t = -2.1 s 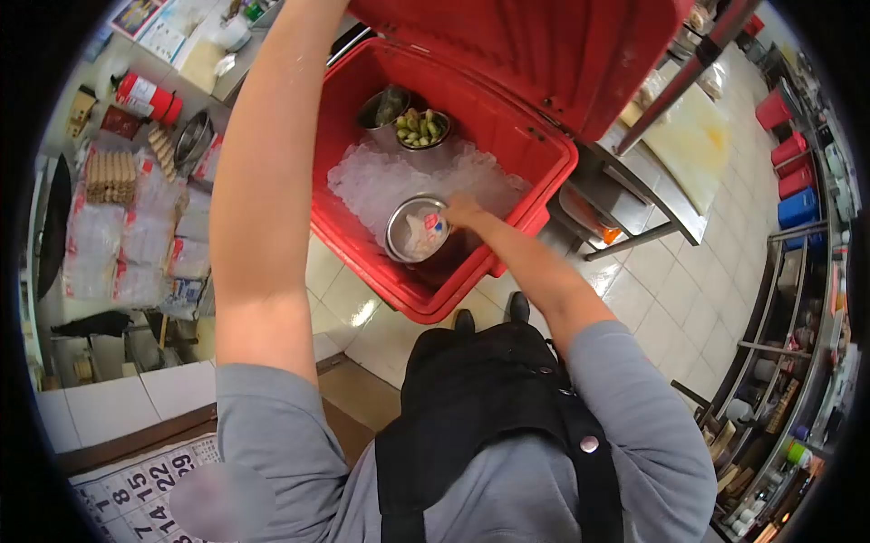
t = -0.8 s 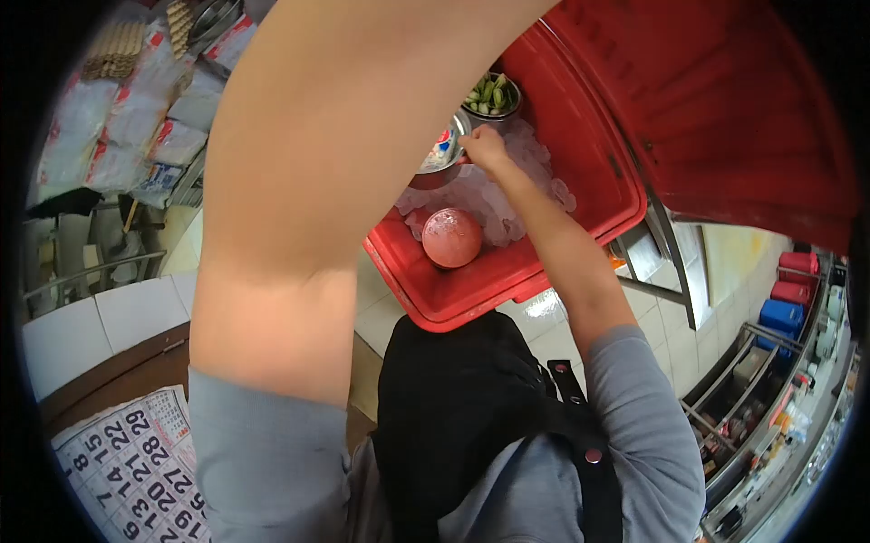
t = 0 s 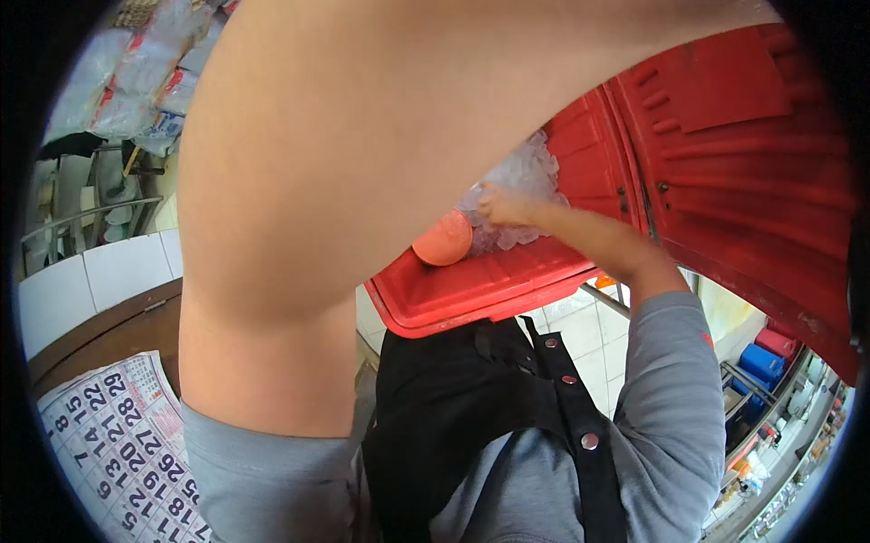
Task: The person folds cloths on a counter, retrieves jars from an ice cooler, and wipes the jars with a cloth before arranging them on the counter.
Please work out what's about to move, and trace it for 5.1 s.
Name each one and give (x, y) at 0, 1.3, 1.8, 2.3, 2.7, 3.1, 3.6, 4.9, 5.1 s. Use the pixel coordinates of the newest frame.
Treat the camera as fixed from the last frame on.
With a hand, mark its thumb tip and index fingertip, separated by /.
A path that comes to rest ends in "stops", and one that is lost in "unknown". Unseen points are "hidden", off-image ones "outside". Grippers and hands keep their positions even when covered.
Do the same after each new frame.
red cooler lid: (741, 183) (738, 172) (744, 193) (730, 162) (735, 157) (738, 148) (716, 111) stops
labelled red-lidded jar with white contents: hidden hidden hidden hidden hidden hidden (517, 175) (365, 245) (352, 247)
right hand: (495, 220)/(494, 218) (493, 220)/(498, 207) (495, 211)/(496, 206) (488, 199)/(490, 190) (477, 200)/(482, 185) (485, 213)/(494, 188) (513, 160)/(511, 155) (485, 232)/(487, 231) (484, 235)/(489, 234)

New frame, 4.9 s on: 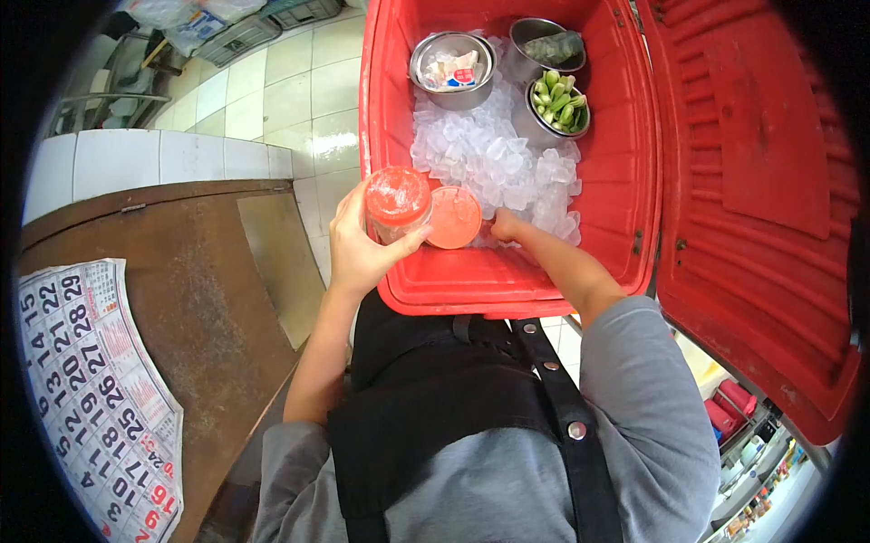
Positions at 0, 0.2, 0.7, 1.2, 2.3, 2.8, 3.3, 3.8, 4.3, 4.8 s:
labelled red-lidded jar with white contents: (397, 206) (383, 205) (383, 197) (373, 192) (396, 190) (410, 227) (274, 282) (228, 315) (221, 323) (230, 330)
red-lidded jar of minced garlic: hidden hidden hidden hidden (508, 207) (473, 196) (349, 235) (279, 256) (270, 260) (283, 267)
left hand: (422, 228)/(383, 177) (413, 229)/(371, 179) (413, 222)/(371, 170) (404, 218)/(357, 166) (400, 210)/(394, 166) (357, 237)/(438, 194) (229, 291)/(297, 252) (227, 286)/(286, 210) (217, 302)/(259, 219) (226, 306)/(289, 222)
right hand: (492, 228)/(493, 228) (490, 231)/(495, 231) (489, 229)/(497, 227) (500, 239)/(479, 220) (517, 223)/(518, 183) (480, 187)/(468, 145) (449, 151)/(446, 149) (491, 191)/(483, 181) (464, 175)/(443, 151) (472, 180)/(448, 151)

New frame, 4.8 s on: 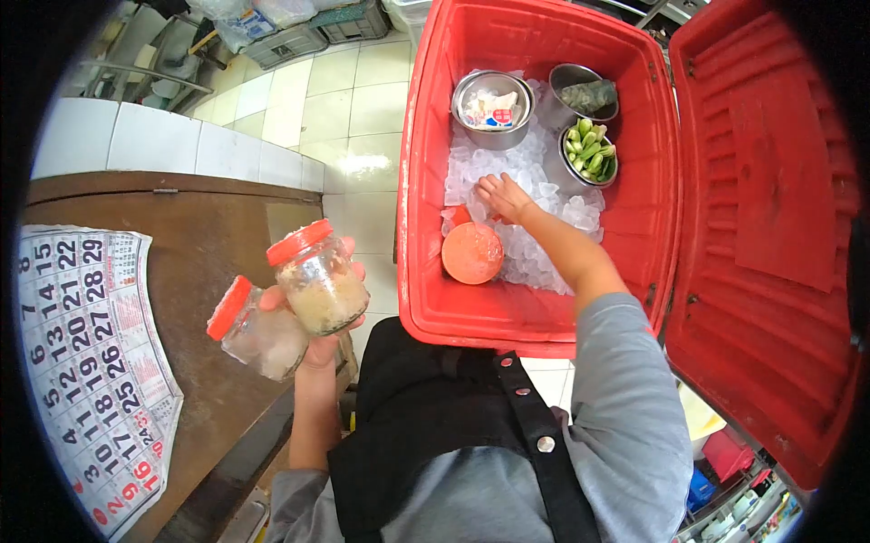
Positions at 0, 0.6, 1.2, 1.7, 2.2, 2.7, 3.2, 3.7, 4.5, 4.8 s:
labelled red-lidded jar with white contents: (257, 329) (270, 280) (272, 252) (222, 292) (205, 345) (203, 379) (212, 367) (223, 370) (224, 365) (221, 352)
red-lidded jar of minced garlic: (318, 278) (358, 242) (372, 214) (290, 240) (246, 291) (232, 320) (250, 309) (266, 310) (266, 306) (268, 294)
red-lidded jar with pale green contents: hidden (627, 296) (698, 421) (702, 404) stops
small red-lidded jar of yellow paste: hidden hidden hidden hidden hidden hidden hidden hidden (494, 197) (499, 237)
left hand: (256, 305)/(330, 237) (268, 237)/(286, 258) (271, 226)/(282, 230) (205, 260)/(222, 265) (191, 320)/(199, 324) (189, 358)/(196, 355) (205, 342)/(216, 306) (217, 343)/(249, 283) (216, 334)/(231, 303) (216, 314)/(241, 271)
right hand: (500, 219)/(480, 188) (659, 311)/(622, 275) (701, 437)/(695, 416) (665, 386)/(663, 389) (484, 215)/(463, 207) (466, 209)/(451, 204) (466, 211)/(449, 206) (469, 212)/(450, 208) (498, 205)/(509, 193) (511, 233)/(511, 234)

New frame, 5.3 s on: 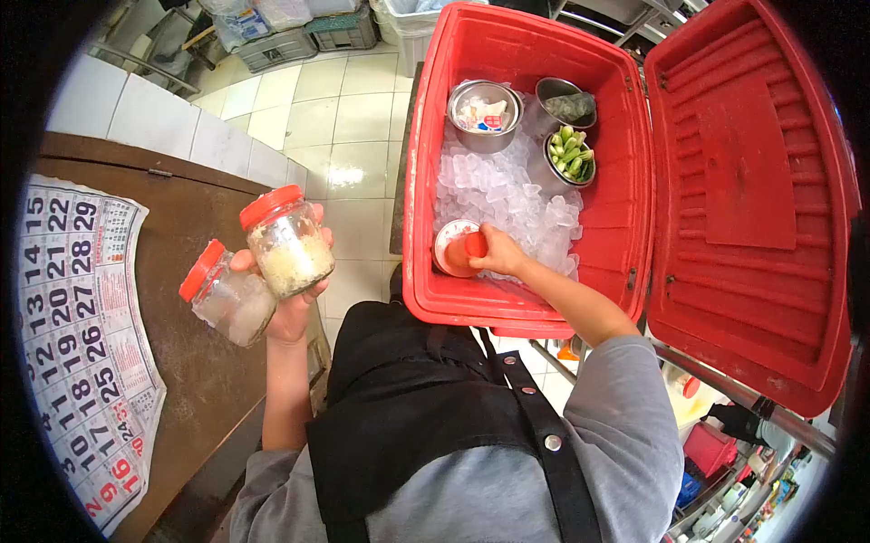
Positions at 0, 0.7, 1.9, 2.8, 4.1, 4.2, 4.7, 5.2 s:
red cooler lid: (745, 204) (745, 204) (782, 317) (677, 491) hidden hidden hidden hidden
labelled red-lidded jar with white contents: (227, 295) (223, 282) (498, 398) (649, 492) outside outside outside outside
red-lidded jar of minced garlic: (287, 242) (281, 235) (519, 409) (634, 488) outside outside outside outside
small red-lidded jar of yellow paste: (468, 248) (450, 256) (695, 404) (625, 489) outside outside outside outside
large jar with wide orange-red lid: (457, 248) (458, 246) (544, 377) hidden hidden hidden hidden hidden
left hand: (216, 264)/(234, 260) (209, 257)/(224, 259) (525, 389)/(550, 408) (654, 480)/(651, 492) outside outside outside outside
right hand: (471, 259)/(480, 232) (454, 274)/(450, 241) (705, 434)/(728, 412) (630, 504)/(631, 499) outside outside outside outside

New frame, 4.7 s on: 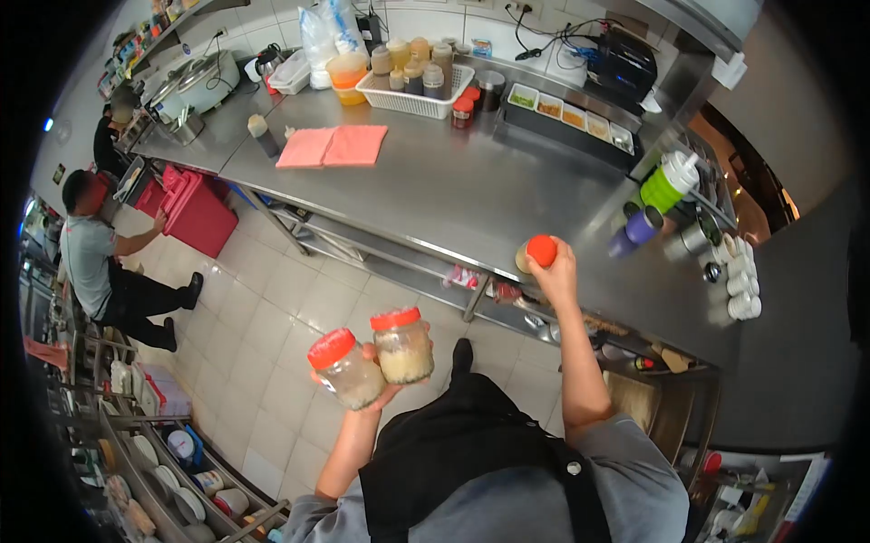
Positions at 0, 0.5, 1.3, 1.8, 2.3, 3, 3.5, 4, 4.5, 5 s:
labelled red-lidded jar with white contents: (347, 369) (394, 219) (484, 160) (476, 165) stops
red-lidded jar of minced garlic: (402, 345) (435, 214) (518, 179) (504, 183) (504, 183) (502, 184) (495, 195) (502, 193) (523, 186) (517, 193)
small red-lidded jar of yellow paste: (537, 254) (523, 162) stops
pink cloth: (355, 145) (355, 145) (355, 145) (355, 145) (393, 160) (526, 144) (497, 172) (520, 173) (518, 167) (558, 193)
left hand: (321, 366)/(398, 324) (362, 228)/(413, 212) (481, 166)/(485, 161) (412, 146)/(404, 126) (392, 162)/(397, 177) (500, 194)/(490, 177) (510, 198)/(493, 178) (522, 192)/(503, 174) (538, 199)/(519, 177) (527, 206)/(508, 181)
right hand: (529, 258)/(551, 238) (482, 174)/(480, 157) (506, 179)/(517, 166) (516, 195)/(524, 173) (482, 184)/(471, 186) (529, 148)/(527, 145) (502, 164)/(507, 162) (528, 171)/(530, 161) (526, 158)/(512, 159) (565, 178)/(562, 176)

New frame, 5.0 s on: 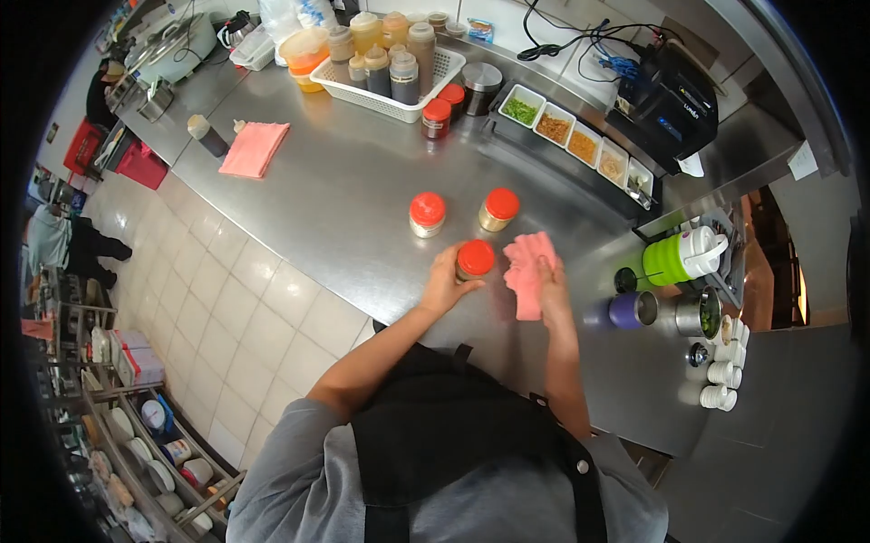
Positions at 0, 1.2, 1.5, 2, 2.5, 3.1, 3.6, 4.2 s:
labelled red-lidded jar with white contents: (427, 214) (427, 214) (428, 206) (497, 146) (511, 141) (508, 148) (508, 148) hidden
red-lidded jar of minced garlic: (473, 262) (474, 260) (475, 231) (500, 175) (536, 156) (532, 163) (532, 163) hidden
small red-lidded jar of yellow paste: (499, 209) (499, 209) (499, 210) (527, 199) (560, 175) (550, 175) hidden hidden
pink cloth: (529, 269) (503, 166) (505, 187) (548, 207) (578, 198) (331, 245) (455, 289) hidden
left hand: (482, 283)/(464, 244) (466, 281)/(408, 217) (477, 256)/(416, 199) (512, 203)/(481, 145) (529, 191)/(506, 152) (317, 320)/(315, 311) (302, 490)/(306, 494) outside
right hand: (542, 256)/(541, 244) (499, 175)/(496, 159) (503, 194)/(515, 178) (529, 212)/(560, 196) (570, 198)/(587, 198) (343, 257)/(345, 232) (437, 273)/(439, 258) (317, 474)/(330, 465)

